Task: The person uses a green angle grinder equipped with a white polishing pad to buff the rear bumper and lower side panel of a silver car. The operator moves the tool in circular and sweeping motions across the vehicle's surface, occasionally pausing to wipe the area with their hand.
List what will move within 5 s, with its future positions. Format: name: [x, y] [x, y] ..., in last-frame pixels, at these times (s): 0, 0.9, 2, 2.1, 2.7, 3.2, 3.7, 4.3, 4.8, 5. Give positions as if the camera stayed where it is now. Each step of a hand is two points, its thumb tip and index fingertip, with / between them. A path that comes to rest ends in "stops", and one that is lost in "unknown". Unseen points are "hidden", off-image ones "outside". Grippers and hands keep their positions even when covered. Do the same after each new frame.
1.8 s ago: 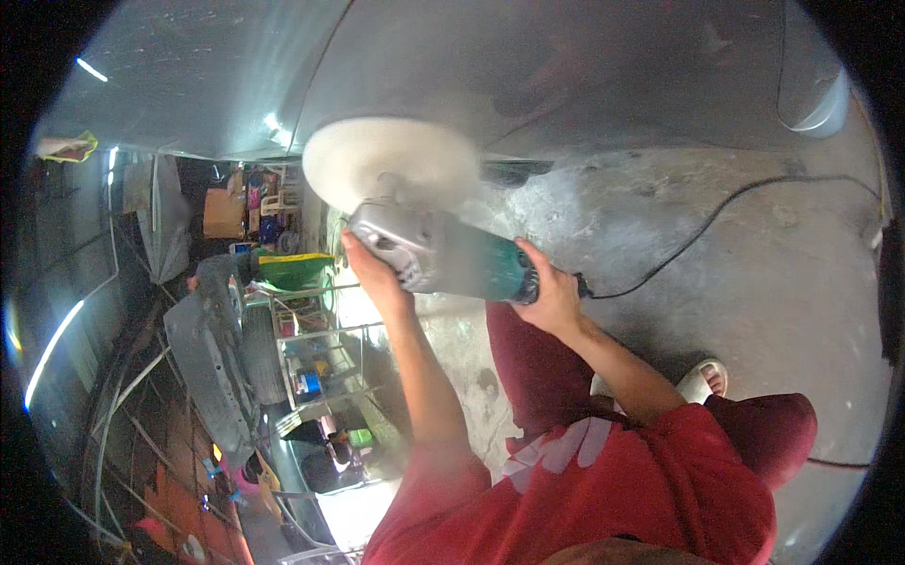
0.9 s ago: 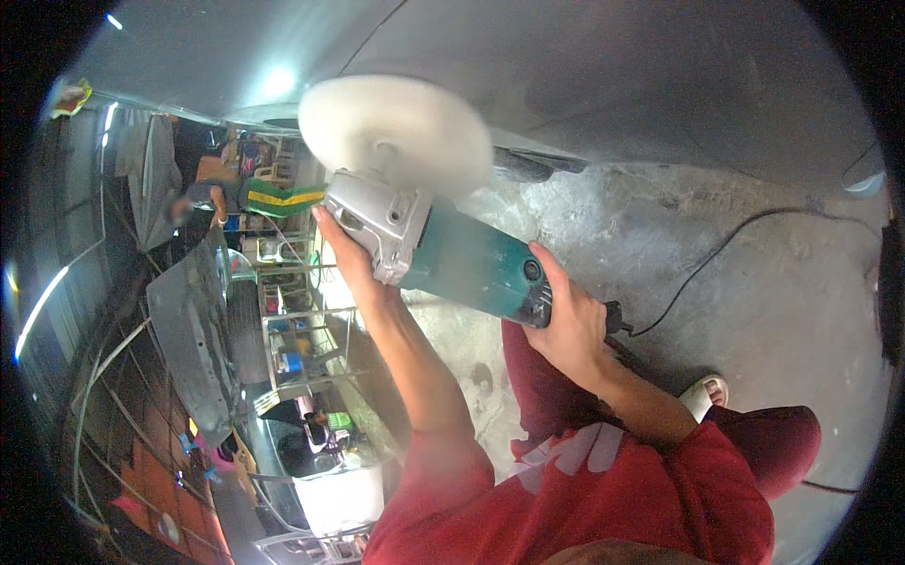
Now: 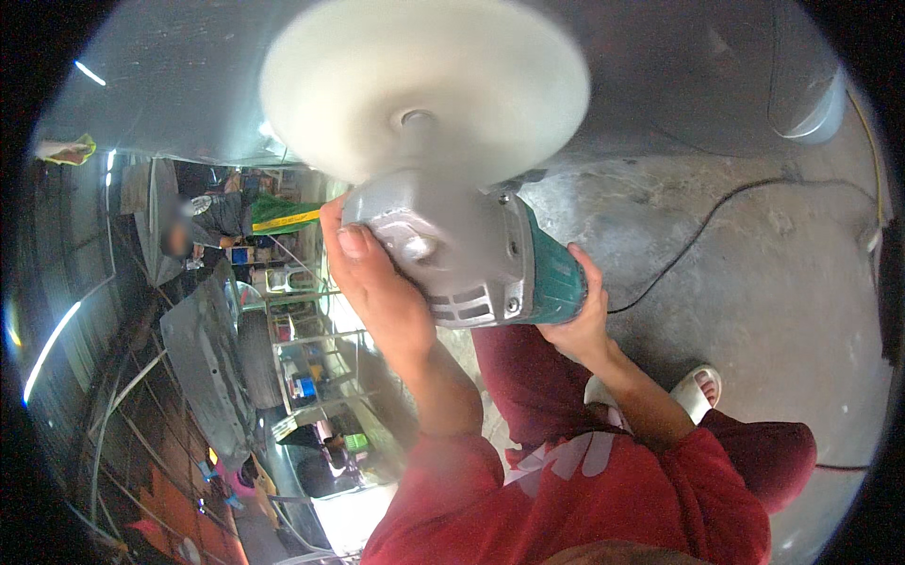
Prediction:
green angle grinder with white polishing pad: [464, 247] [485, 255] [403, 224] [373, 222] [443, 211] [355, 215] [380, 201] [366, 206] [359, 224] [403, 240]
left hand: [327, 223]/[369, 190] [410, 245]/[415, 222] [325, 218]/[342, 200] [298, 223]/[319, 201] [389, 219]/[390, 202] [292, 217]/[304, 206] [317, 209]/[329, 194] [298, 212]/[313, 201] [280, 219]/[304, 193] [330, 221]/[353, 199]
right hand: [533, 300]/[573, 245] [545, 298]/[569, 243] [466, 257]/[475, 215] [446, 254]/[447, 209] [467, 257]/[495, 222] [417, 242]/[422, 201] [430, 240]/[447, 206] [404, 245]/[426, 211] [441, 272]/[442, 221] [478, 290]/[484, 243]

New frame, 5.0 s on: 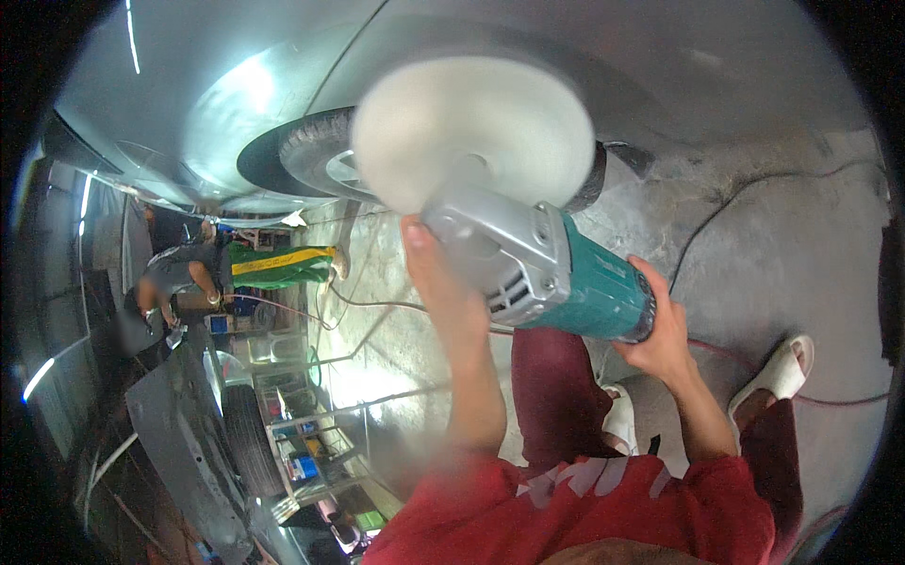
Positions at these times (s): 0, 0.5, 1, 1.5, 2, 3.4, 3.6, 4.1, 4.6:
green angle grinder with white polishing pad: [523, 261] [507, 265] [498, 264] [489, 273] [535, 280] [456, 256] [542, 257] [387, 233] [518, 246]
left hand: [400, 227]/[427, 197] [352, 245]/[378, 204] [330, 242]/[362, 200] unknown
right hand: [614, 328]/[636, 256] [668, 353]/[669, 257] [667, 362]/[668, 252] [666, 361]/[667, 256] [676, 363]/[684, 276] [605, 309]/[596, 232] [625, 318]/[649, 252] [517, 273]/[503, 206] [537, 313]/[568, 256]

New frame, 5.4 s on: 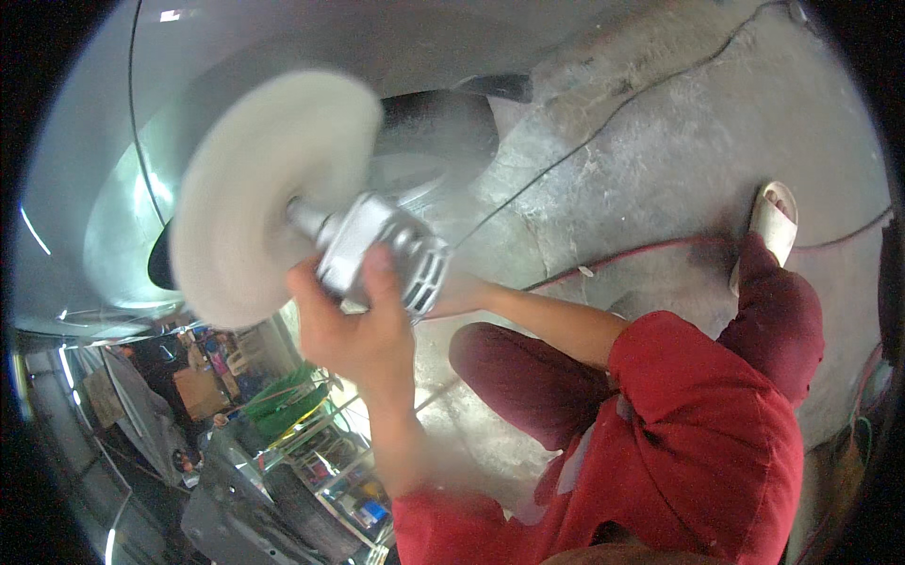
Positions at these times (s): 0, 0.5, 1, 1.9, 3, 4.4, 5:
green angle grinder with white polishing pad: [379, 251] [419, 217] [443, 204] [407, 227] [316, 291] [432, 267] [418, 274]
left hand: [372, 239]/[333, 251] [448, 210]/[394, 234] [469, 198]/[411, 217] [399, 222]/[360, 237] [219, 328]/[241, 310] [260, 318]/[281, 247] [259, 323]/[278, 268]
right hand: [412, 317]/[388, 260] [412, 331]/[385, 276] [412, 326]/[383, 275] [427, 311]/[408, 275] [420, 299]/[397, 241] [633, 269]/[594, 173] [620, 266]/[579, 178]

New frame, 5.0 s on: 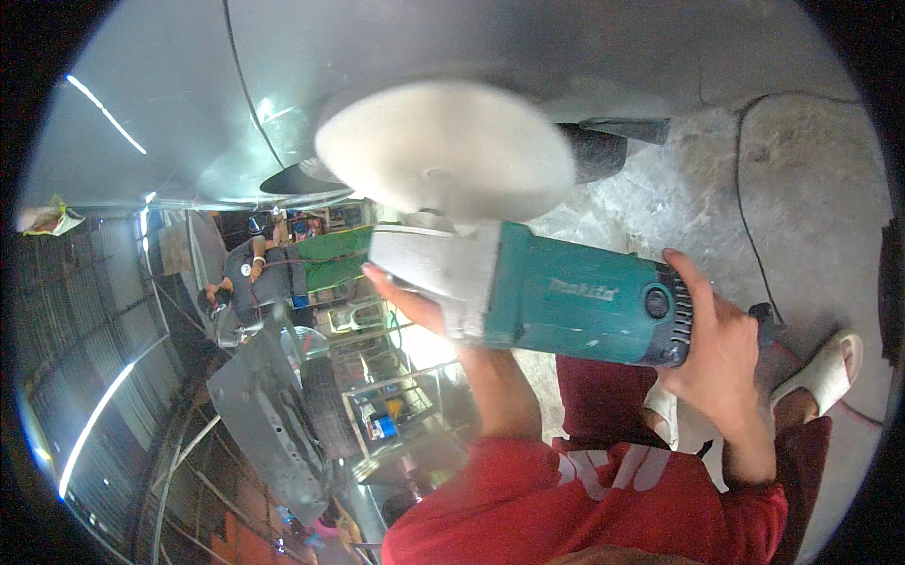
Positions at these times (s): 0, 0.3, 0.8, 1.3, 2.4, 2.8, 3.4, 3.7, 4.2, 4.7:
green angle grinder with white polishing pad: [502, 285] [526, 280] [453, 268] [548, 258] [431, 243] [502, 223] [503, 226] [578, 227] [502, 230] [604, 217]
left hand: [356, 273]/[387, 224] [370, 271]/[407, 214] [332, 271]/[354, 228] [414, 254]/[449, 209] [337, 258]/[353, 239] [424, 225]/[425, 230] [469, 225]/[419, 226] [616, 239]/[544, 203] [467, 225]/[418, 229] [674, 223]/[601, 180]
right hand: [674, 348]/[676, 257] [673, 325]/[680, 246] [608, 305]/[600, 231] [636, 303]/[655, 238] [519, 277]/[522, 217] [536, 290]/[559, 234] [510, 323]/[531, 267] [516, 328]/[527, 285] [493, 327]/[506, 268] [504, 325]/[506, 287]

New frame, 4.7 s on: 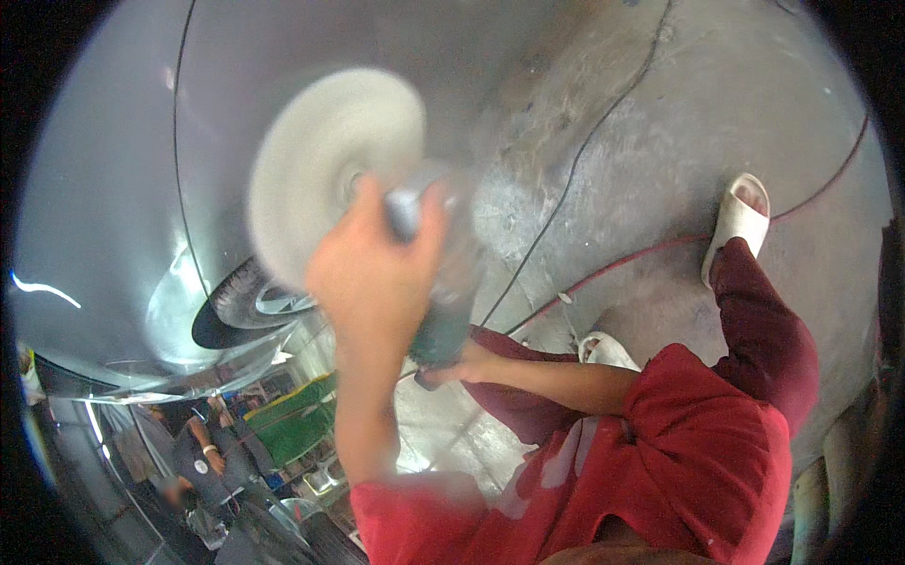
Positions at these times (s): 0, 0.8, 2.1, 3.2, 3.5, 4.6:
green angle grinder with white polishing pad: [431, 240] [573, 97] [438, 54] [456, 63] [405, 126] outside
left hand: [432, 192]/[386, 203] [618, 41]/[563, 35] outside/[307, 46] [263, 24]/[287, 69] [225, 128]/[243, 136] outside
right hand: [426, 378]/[412, 349] [499, 240]/[488, 215] [509, 235]/[510, 177] [540, 223]/[535, 150] [512, 250]/[509, 171] [600, 151]/[584, 80]

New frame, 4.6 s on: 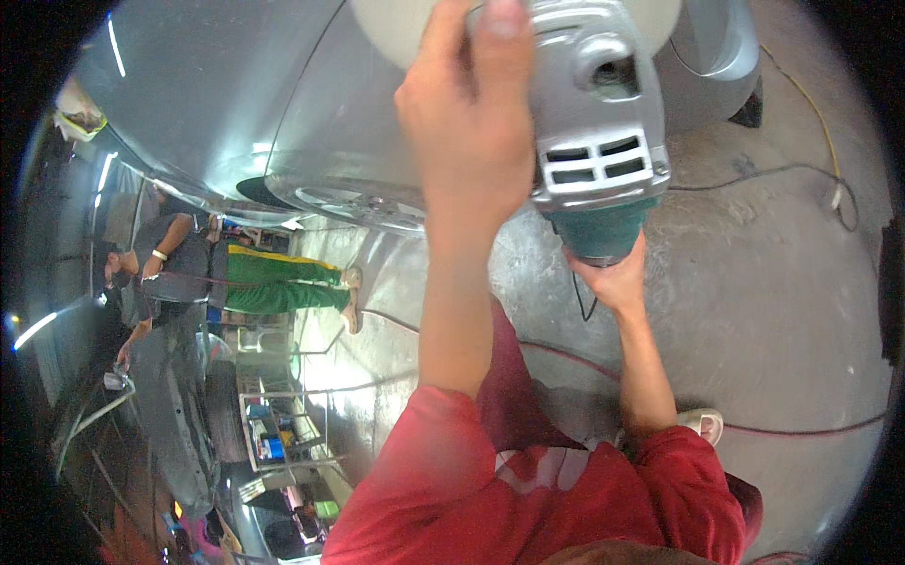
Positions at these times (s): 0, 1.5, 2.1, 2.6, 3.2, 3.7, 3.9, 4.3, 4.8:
green angle grinder with white polishing pad: [594, 127] [333, 232] [332, 236] [373, 257] [346, 257] [347, 256] [344, 253] [333, 251] [336, 244]
left hand: [489, 14]/[503, 25] [275, 206]/[287, 187] [263, 222]/[291, 193] [305, 254]/[324, 225] [293, 243]/[316, 212] [290, 249]/[312, 217] [279, 245]/[305, 211] [273, 246]/[296, 211] [263, 237]/[286, 200]
right hand: [570, 257]/[604, 196] [483, 303]/[470, 215] [476, 307]/[467, 221] [493, 303]/[474, 236] [452, 318]/[449, 244] [448, 319]/[447, 245] [447, 314]/[448, 238] [430, 294]/[425, 231] [450, 291]/[442, 225]

